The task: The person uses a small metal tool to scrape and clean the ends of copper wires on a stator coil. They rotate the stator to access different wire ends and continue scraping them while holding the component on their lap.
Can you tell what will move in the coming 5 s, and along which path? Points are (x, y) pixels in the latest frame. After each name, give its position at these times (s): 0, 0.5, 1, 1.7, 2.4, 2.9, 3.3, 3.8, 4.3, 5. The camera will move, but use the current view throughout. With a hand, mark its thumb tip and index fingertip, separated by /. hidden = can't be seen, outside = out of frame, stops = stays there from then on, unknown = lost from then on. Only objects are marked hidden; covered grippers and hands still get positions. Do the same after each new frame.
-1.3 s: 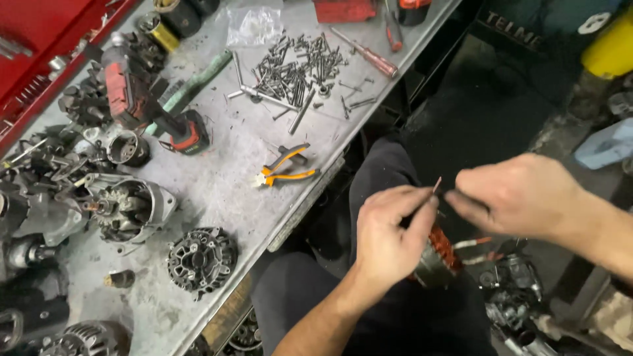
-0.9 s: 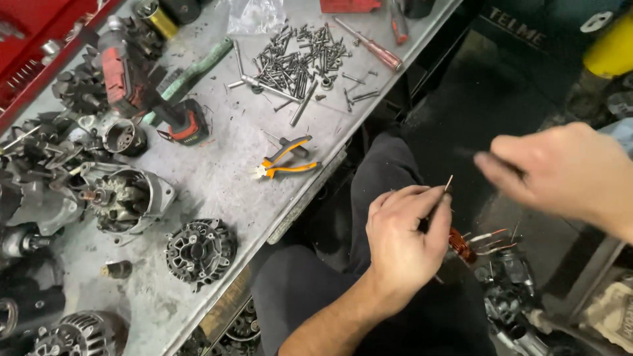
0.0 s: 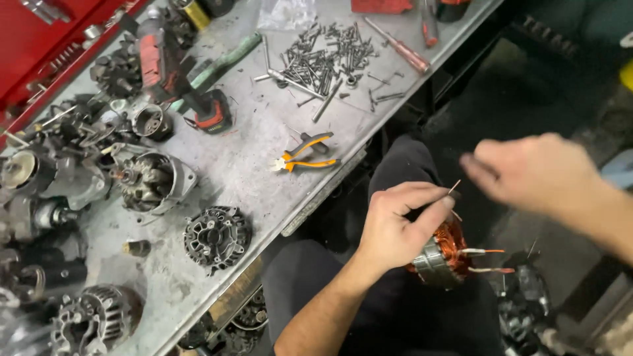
copper-wound stator ring: (438, 252) (420, 236) (415, 234) (425, 235) (432, 240) (431, 241) (443, 244) (413, 223) (409, 239) (426, 294)
small metal scraping knife: (482, 167) (467, 148) (454, 151) (463, 160) (459, 178) (460, 167) (474, 184) (470, 200) (499, 251) (498, 313)
left hand: (442, 202)/(445, 195) (413, 192)/(420, 192) (405, 193)/(416, 192) (417, 193)/(425, 191) (425, 193)/(430, 194) (429, 192)/(435, 188) (437, 189)/(439, 184) (386, 164)/(396, 162) (372, 175)/(384, 169) (416, 219)/(434, 228)
right hand: (464, 171)/(499, 175) (448, 167)/(482, 164) (433, 164)/(469, 162) (447, 164)/(484, 164) (444, 181)/(480, 177) (449, 174)/(488, 176) (452, 177)/(491, 175) (469, 208)/(458, 209) (477, 264)/(484, 244) (474, 338)/(475, 299)

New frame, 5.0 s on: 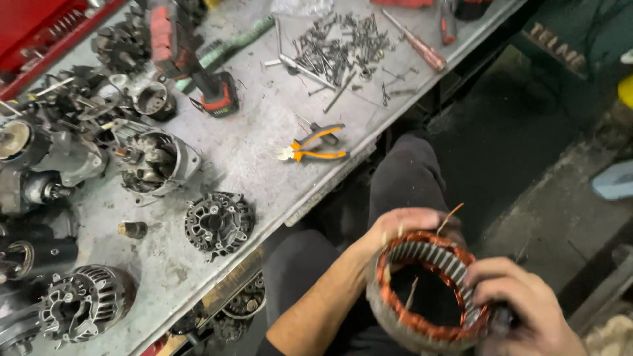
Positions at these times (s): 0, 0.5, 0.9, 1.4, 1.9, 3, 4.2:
copper-wound stator ring: (429, 291) outside outside outside outside outside outside
small metal scraping knife: (501, 316) (513, 326) (479, 319) (455, 343) (446, 326) (423, 322) (431, 310)
left hand: (427, 216)/(444, 226) (422, 299)/(434, 308) (436, 323)/(446, 330) (435, 352)/(445, 349) (424, 337)/(435, 334) (414, 332)/(418, 325) (413, 319)/(424, 319)
right hand: (475, 339)/(480, 301) (505, 324)/(488, 309) (479, 332)/(472, 312) (456, 340)/(486, 344) (444, 333)/(471, 333) (426, 318)/(457, 321) (435, 311)/(461, 308)

